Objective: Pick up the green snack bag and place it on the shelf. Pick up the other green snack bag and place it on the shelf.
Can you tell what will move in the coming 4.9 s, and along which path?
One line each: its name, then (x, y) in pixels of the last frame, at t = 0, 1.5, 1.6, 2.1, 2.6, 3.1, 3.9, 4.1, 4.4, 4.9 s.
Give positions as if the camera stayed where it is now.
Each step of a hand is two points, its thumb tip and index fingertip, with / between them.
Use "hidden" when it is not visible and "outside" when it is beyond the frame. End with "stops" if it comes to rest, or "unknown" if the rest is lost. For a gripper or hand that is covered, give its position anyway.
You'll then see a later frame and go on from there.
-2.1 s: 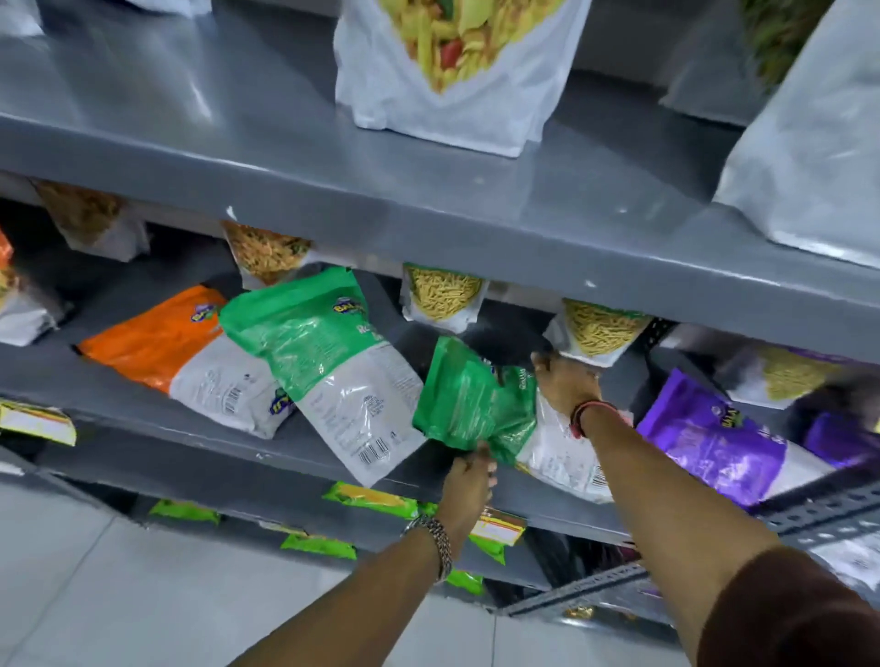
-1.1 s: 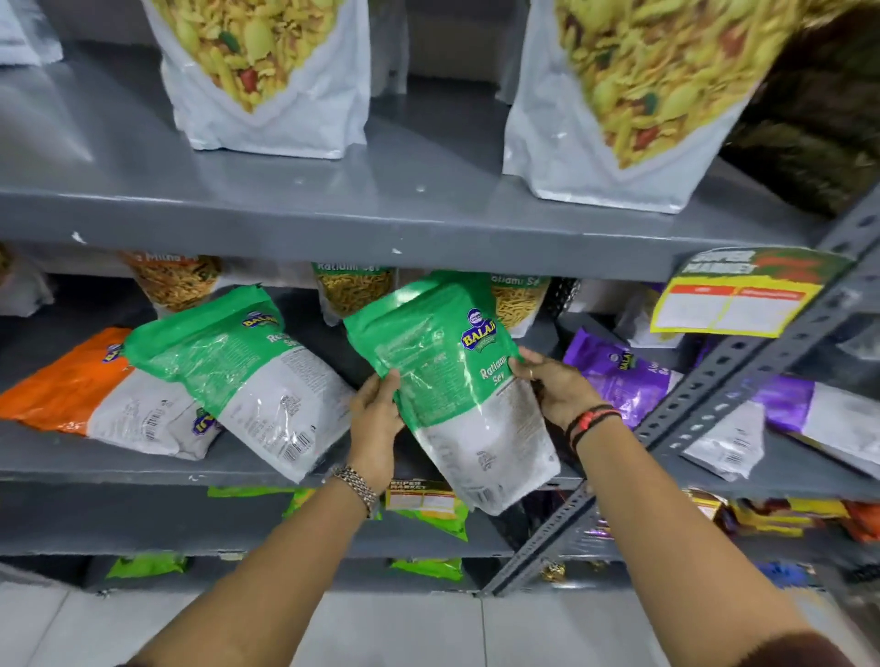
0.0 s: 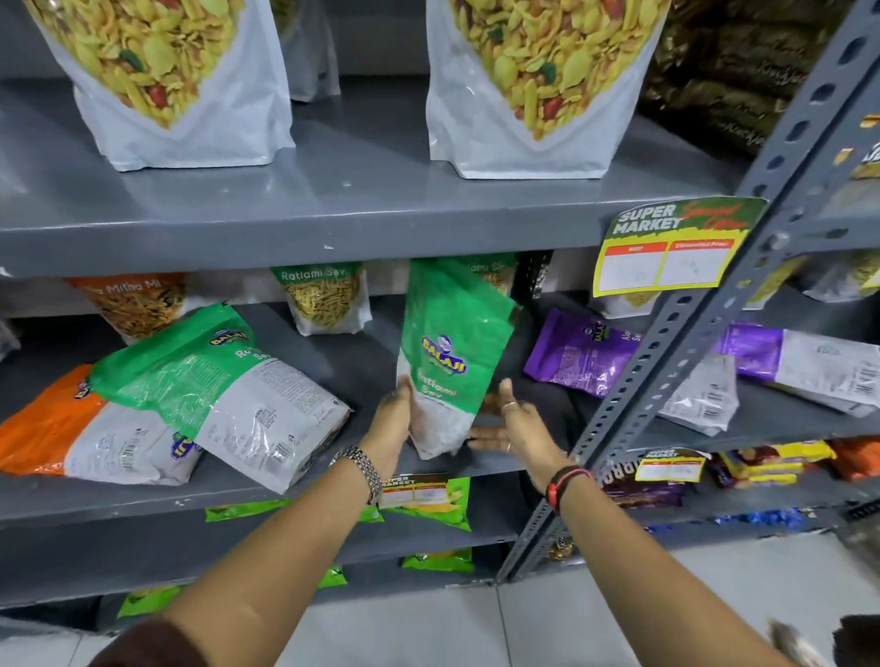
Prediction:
green Balaji snack bag: (451, 358) (466, 342) stops
green Balaji snack bag: (227, 395) (227, 395) (227, 395) (236, 397) (248, 376) (262, 360) (249, 373) (241, 370) (234, 361) (234, 352)
left hand: (407, 371)/(420, 387) (387, 412)/(403, 405) (361, 450)/(380, 450) (217, 435)/(238, 438) (201, 391)/(224, 388) (213, 394)/(231, 405) (198, 411)/(221, 402) (221, 453)/(228, 445) (209, 413)/(233, 411) (213, 427)/(227, 421)
right hand: (498, 382)/(472, 403) (491, 402)/(480, 400) (465, 417)/(453, 413) (310, 366)/(317, 382) (334, 373)/(315, 370) (332, 360)/(323, 372) (331, 375)/(325, 378) (321, 330)/(311, 350) (325, 346)/(299, 365) (323, 410)/(314, 416)

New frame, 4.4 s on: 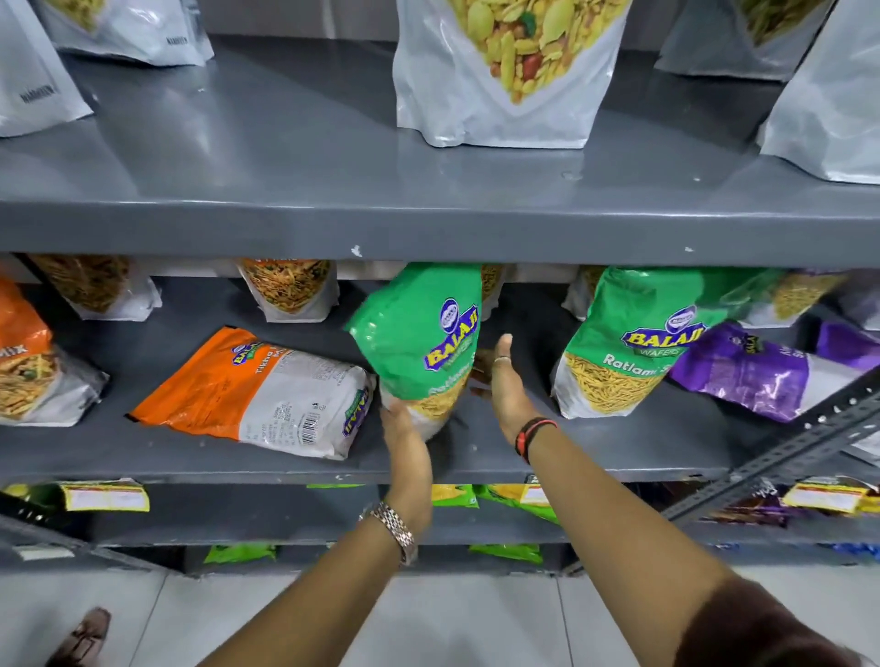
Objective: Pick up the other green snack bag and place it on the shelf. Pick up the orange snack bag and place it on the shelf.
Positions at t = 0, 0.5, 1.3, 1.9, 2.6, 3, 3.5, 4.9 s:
orange Balaji snack bag: (259, 396) (259, 396) (251, 395) (178, 375) (191, 345) (217, 356) (191, 336) (191, 336)
left hand: (393, 396)/(396, 394) (382, 408)/(383, 402) (222, 424)/(238, 444) (124, 395)/(143, 395) (148, 392)/(181, 386) (195, 342)/(237, 362) (174, 433)/(171, 417) outside
right hand: (504, 338)/(461, 353) (490, 402)/(472, 405) (294, 343)/(304, 353) (311, 378)/(282, 377) (293, 341)/(270, 370) (280, 376)/(252, 403) (311, 325)/(298, 342) (122, 425)/(135, 411)

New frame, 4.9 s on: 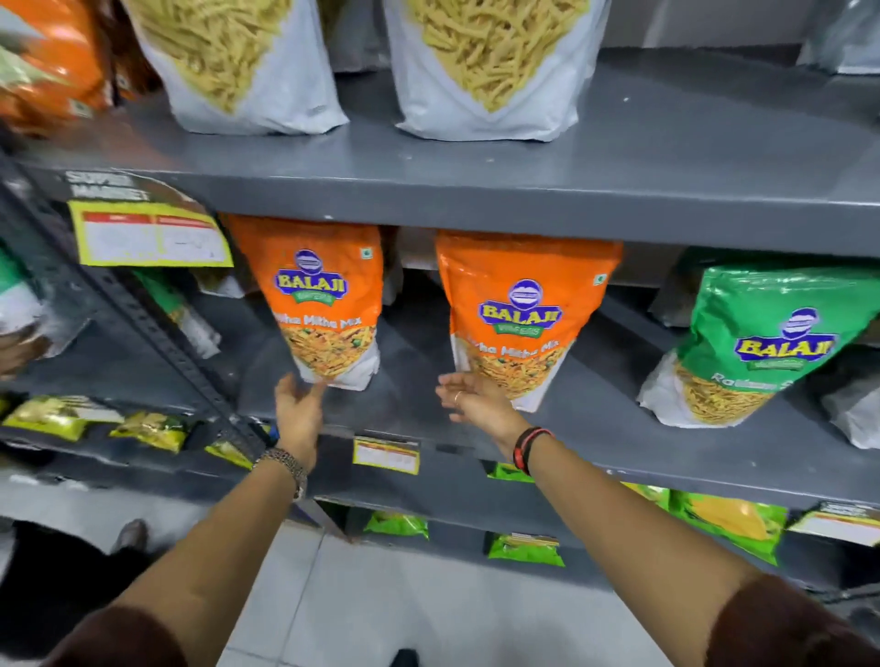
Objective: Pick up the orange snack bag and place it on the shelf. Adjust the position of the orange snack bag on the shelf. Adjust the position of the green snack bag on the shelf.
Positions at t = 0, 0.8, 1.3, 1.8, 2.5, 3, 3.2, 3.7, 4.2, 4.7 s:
green Balaji snack bag: (763, 344) (763, 344) (763, 344) (763, 344) (763, 344) (763, 344) (763, 344) (763, 344) (734, 346) (778, 358)
left hand: (329, 379)/(306, 382) (317, 367)/(302, 337) (323, 395)/(292, 382) (471, 386)/(451, 358) (516, 387)/(483, 345) (512, 392)/(479, 352) (492, 410)/(471, 383) (616, 442)/(618, 427) (719, 418)/(673, 370) (746, 433)/(704, 380)
right hand: (443, 394)/(439, 384) (347, 367)/(365, 345) (422, 407)/(423, 392) (539, 391)/(579, 358) (543, 385)/(558, 371) (543, 392)/(558, 374) (572, 415)/(583, 391) (787, 431)/(804, 424) (773, 424)/(767, 384) (809, 427)/(804, 407)

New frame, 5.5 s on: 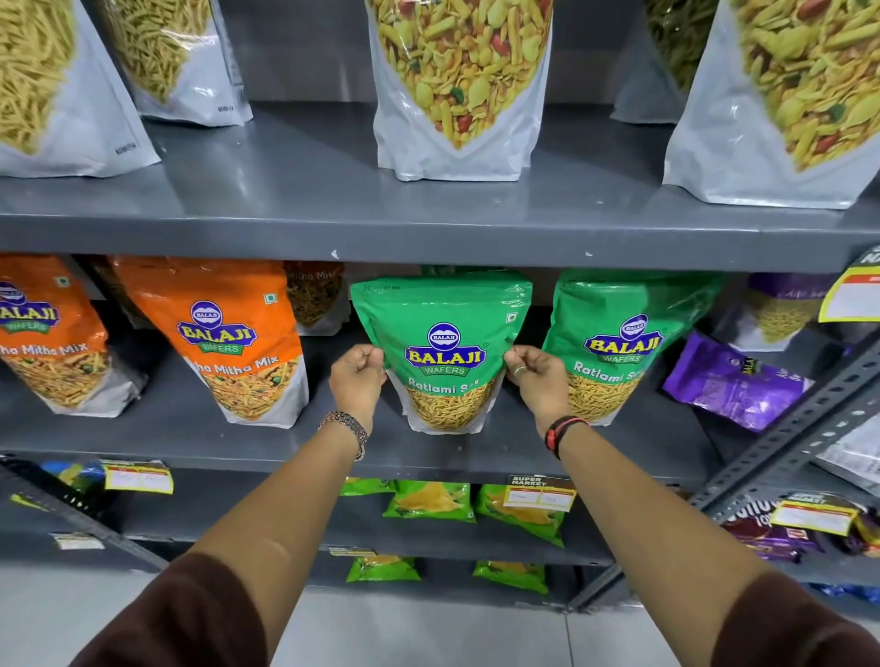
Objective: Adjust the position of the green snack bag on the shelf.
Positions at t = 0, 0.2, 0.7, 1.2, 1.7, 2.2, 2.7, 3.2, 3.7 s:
green Balaji snack bag: (619, 347) (619, 347) (619, 347) (619, 347) (619, 347) (622, 352) (667, 357) (675, 355) (675, 355)
left hand: (376, 352)/(385, 355) (380, 354)/(389, 354) (396, 386)/(402, 391) (411, 412)/(415, 420) (537, 401)/(516, 389) (560, 421)/(550, 390) (598, 425)/(599, 391) (551, 433)/(548, 417) (397, 423)/(387, 396)
right hand: (506, 357)/(501, 364) (507, 360)/(501, 364) (501, 386)/(483, 392) (532, 406)/(524, 410) (642, 380)/(634, 383) (673, 377)/(639, 375) (723, 385)/(684, 384) (667, 435)/(654, 431) (511, 411)/(505, 395)

